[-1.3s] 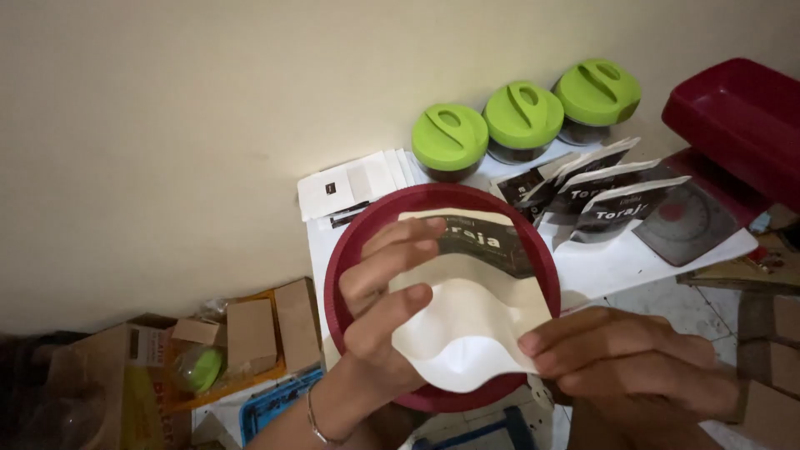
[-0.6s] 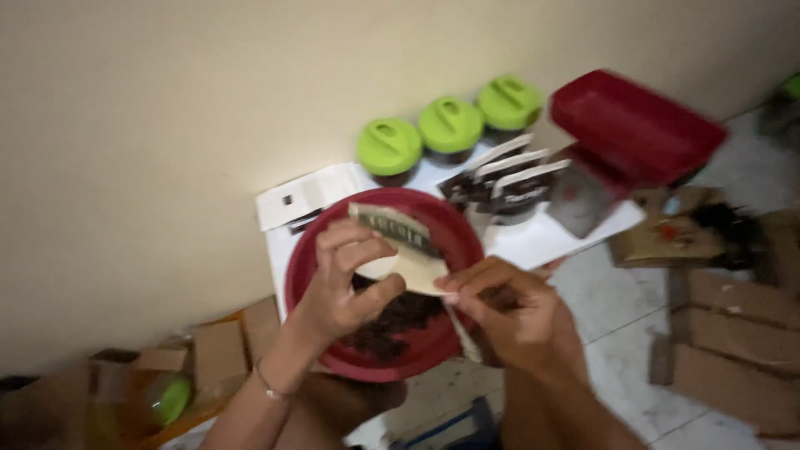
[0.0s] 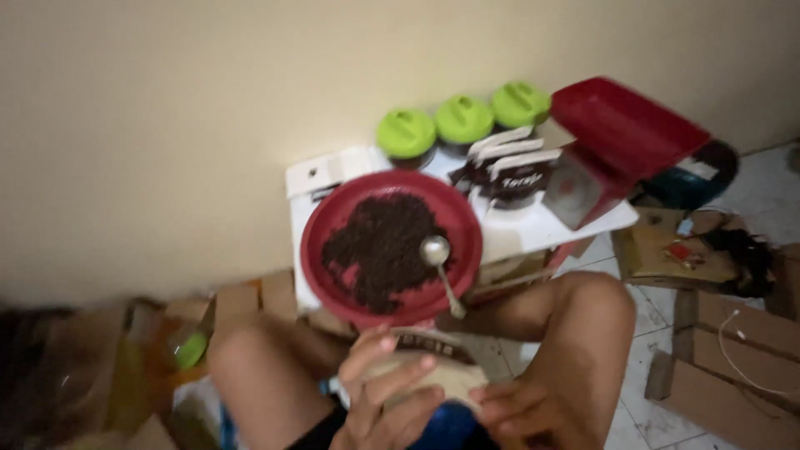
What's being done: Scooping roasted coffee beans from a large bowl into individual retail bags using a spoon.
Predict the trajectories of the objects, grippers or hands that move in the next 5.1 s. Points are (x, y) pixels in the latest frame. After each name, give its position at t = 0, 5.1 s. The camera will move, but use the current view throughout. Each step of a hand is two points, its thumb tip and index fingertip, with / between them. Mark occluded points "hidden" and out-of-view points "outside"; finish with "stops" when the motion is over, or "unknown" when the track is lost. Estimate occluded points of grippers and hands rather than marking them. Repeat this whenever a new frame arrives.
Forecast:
white and brown Toraja coffee pouch: (431, 363) (357, 184)
left hand: (437, 401)/(443, 395) (391, 254)/(395, 232)
right hand: outside (382, 187)/(370, 173)

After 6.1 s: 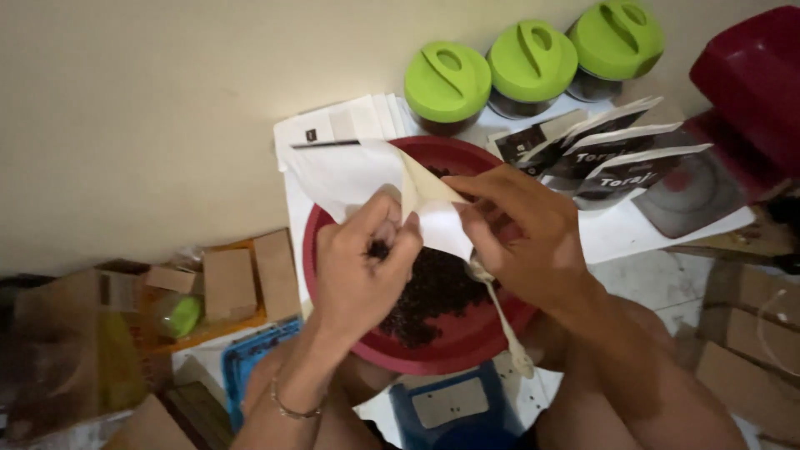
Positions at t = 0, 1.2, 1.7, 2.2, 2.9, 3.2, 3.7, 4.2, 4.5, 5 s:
white and brown Toraja coffee pouch: (375, 185) (399, 160) (448, 164) (438, 148) (423, 154) (425, 157) (445, 182) (446, 211) (442, 204) (446, 186)
left hand: (411, 219)/(394, 254) (329, 213)/(332, 221) (372, 214)/(378, 198) (355, 210)/(363, 162) (328, 210)/(341, 176) (332, 212)/(338, 170) (355, 217)/(344, 194) (352, 217)/(359, 209) (352, 217)/(355, 209) (336, 206)/(324, 196)
right hand: (465, 207)/(447, 183) (799, 47)/outside unknown

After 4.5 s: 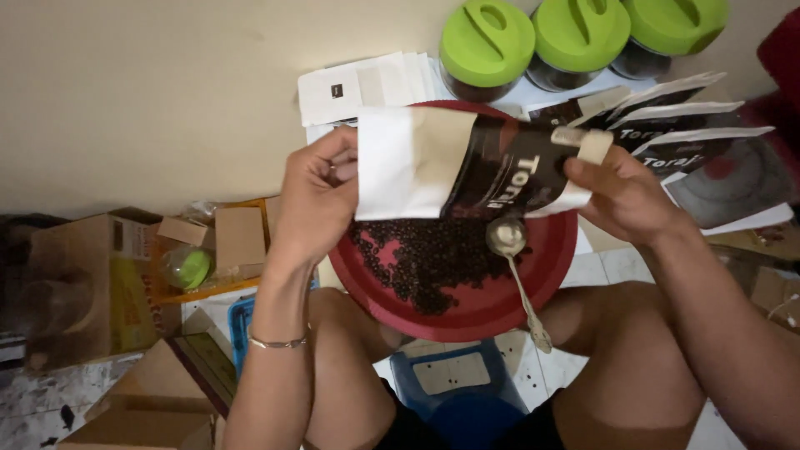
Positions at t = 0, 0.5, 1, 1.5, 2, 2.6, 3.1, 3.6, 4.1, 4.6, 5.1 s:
white and brown Toraja coffee pouch: (475, 165) (484, 145) (492, 151) (485, 171) (431, 119) (368, 93) (439, 117) (437, 123) (431, 133) (429, 159) (410, 201)
metal spoon: (519, 283) (519, 283) (519, 283) (519, 283) (519, 283) (519, 283) (513, 275) (510, 213) (517, 190) (510, 210) (519, 202)
left hand: (383, 168)/(389, 159) (369, 154)/(360, 140) (408, 162)/(399, 146) (380, 160)/(379, 168) (417, 173)/(340, 103) (387, 154)/(325, 77) (442, 181)/(392, 80) (429, 192)/(398, 107) (418, 192)/(392, 96) (435, 210)/(405, 132) (397, 258)/(386, 180)
right hand: (566, 175)/(543, 156) (561, 176)/(545, 139) (567, 181)/(538, 145) (559, 206)/(519, 159) (519, 161)/(507, 166) (543, 199)/(538, 216) (525, 308)/(531, 296) (537, 252)/(530, 239) (534, 197)/(535, 194) (518, 218)/(526, 235) (526, 209)/(524, 218)

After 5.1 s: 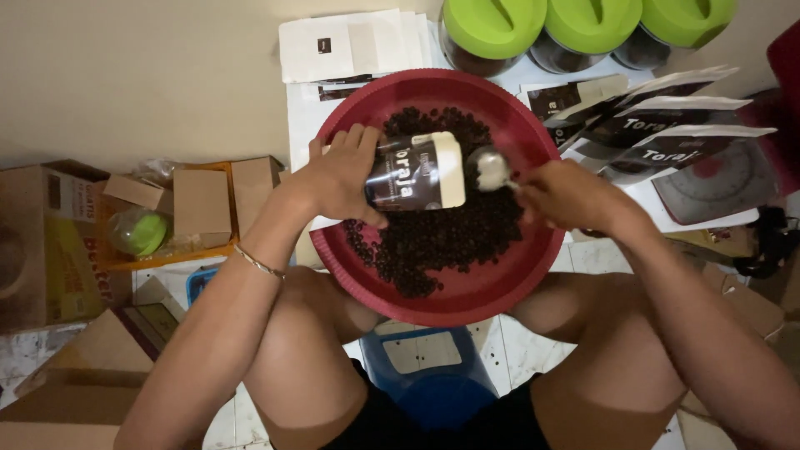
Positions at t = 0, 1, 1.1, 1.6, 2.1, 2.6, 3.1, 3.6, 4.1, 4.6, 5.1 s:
white and brown Toraja coffee pouch: (402, 175) (388, 95) (386, 90) (420, 98) (417, 137) (419, 128) (413, 112) (414, 129) (418, 125) (414, 110) (413, 112)
metal spoon: (515, 185) (519, 157) (516, 171) (523, 151) (536, 140) (525, 90) (507, 168) (532, 134) (548, 82) (524, 152) (514, 152)
left hand: (385, 235)/(378, 150) (423, 161)/(362, 68) (430, 155)/(364, 51) (432, 171)/(388, 52) (398, 201)/(390, 102) (420, 196)/(395, 97) (420, 176)/(384, 77) (402, 196)/(385, 104) (413, 190)/(388, 89) (418, 178)/(382, 77) (415, 181)/(384, 79)
right hand: (523, 193)/(518, 202) (536, 163)/(516, 163) (533, 175)/(513, 186) (537, 157)/(524, 172) (545, 157)/(526, 146) (532, 118)/(518, 93) (518, 173)/(499, 177) (541, 142)/(520, 128) (554, 107)/(542, 77) (534, 153)/(515, 156) (530, 157)/(500, 161)

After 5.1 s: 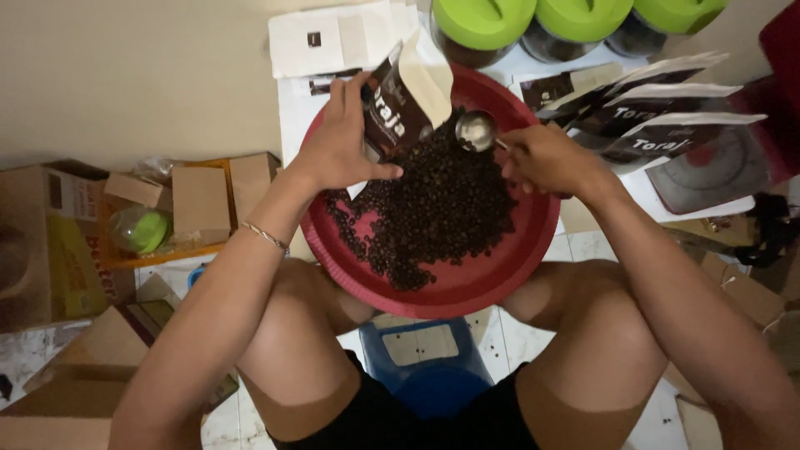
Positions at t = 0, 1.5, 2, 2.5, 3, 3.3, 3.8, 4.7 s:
white and brown Toraja coffee pouch: (400, 106) (374, 83) (396, 85) (390, 86) (414, 110) (426, 138) (408, 116) (403, 119)
metal spoon: (502, 144) (539, 156) (535, 164) (521, 165) (538, 164) (558, 139) (552, 109) (512, 174)
left hand: (403, 175)/(370, 73) (409, 117)/(360, 50) (440, 156)/(370, 27) (408, 129)/(351, 52) (418, 160)/(388, 88) (413, 191)/(401, 112) (407, 172)/(383, 88) (406, 169)/(370, 74)
right hand: (519, 149)/(490, 154) (566, 181)/(556, 181) (550, 172)/(537, 191) (538, 169)/(523, 181) (553, 170)/(537, 188) (580, 153)/(548, 145) (561, 125)/(550, 117) (529, 177)/(524, 208)

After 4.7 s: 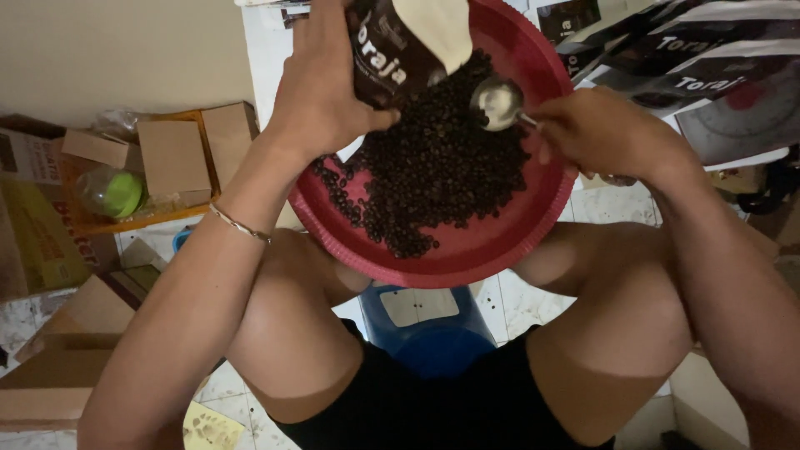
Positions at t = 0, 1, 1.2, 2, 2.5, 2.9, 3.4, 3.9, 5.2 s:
white and brown Toraja coffee pouch: (400, 53) (394, 54) (392, 48) (419, 88) (420, 115) (444, 122) (446, 108) (447, 78) (388, 66)
metal spoon: (530, 121) (561, 71) (532, 148) (530, 51) (574, 40) (544, 99) hidden hidden (515, 115)
left hand: (404, 117)/outside (396, 111)/(364, 1) (409, 86)/(366, 1) (401, 154)/(386, 32) (439, 79)/(411, 2) (457, 83)/(436, 7) (461, 99)/outside (434, 121)/outside (390, 157)/(353, 26)
right hand: (551, 125)/(542, 161) (573, 84)/(558, 108) (554, 150)/(551, 178) (557, 77)/(528, 38) (597, 68)/(564, 32) (572, 125)/(550, 132) (530, 148)/(522, 171) (503, 141)/(490, 162) (557, 125)/(533, 121)

